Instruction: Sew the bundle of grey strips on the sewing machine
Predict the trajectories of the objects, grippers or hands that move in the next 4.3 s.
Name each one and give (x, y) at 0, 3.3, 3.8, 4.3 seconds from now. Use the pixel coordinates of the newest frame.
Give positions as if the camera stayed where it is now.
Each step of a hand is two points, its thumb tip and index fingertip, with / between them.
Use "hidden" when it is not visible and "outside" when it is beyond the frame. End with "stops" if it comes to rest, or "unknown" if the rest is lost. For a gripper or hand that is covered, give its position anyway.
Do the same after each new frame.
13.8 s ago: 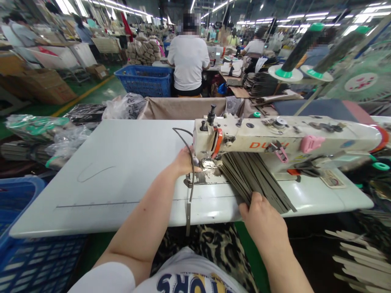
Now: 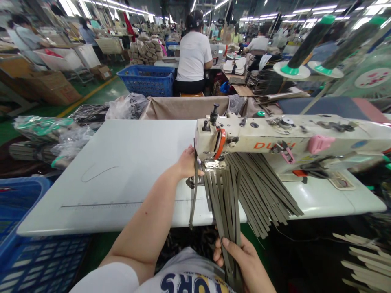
single grey strip: hidden (210, 199) (208, 194) (205, 176)
left hand: (201, 174)/(203, 157) (198, 155)/(201, 153) (198, 174)/(201, 154) (201, 174)/(202, 156)
right hand: (222, 234)/(219, 241) (215, 221)/(214, 235) (221, 230)/(219, 227) (224, 238)/(219, 230)

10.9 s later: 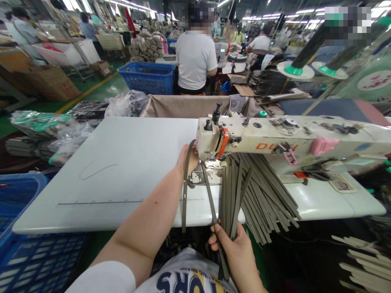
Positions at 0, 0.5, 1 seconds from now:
bundle of grey strips: (230, 210) (232, 209) (231, 220)
single grey strip: (211, 199) (210, 198) (206, 185)
right hand: (215, 220)/(219, 224) (217, 218)/(219, 224) (228, 230)/(221, 228)

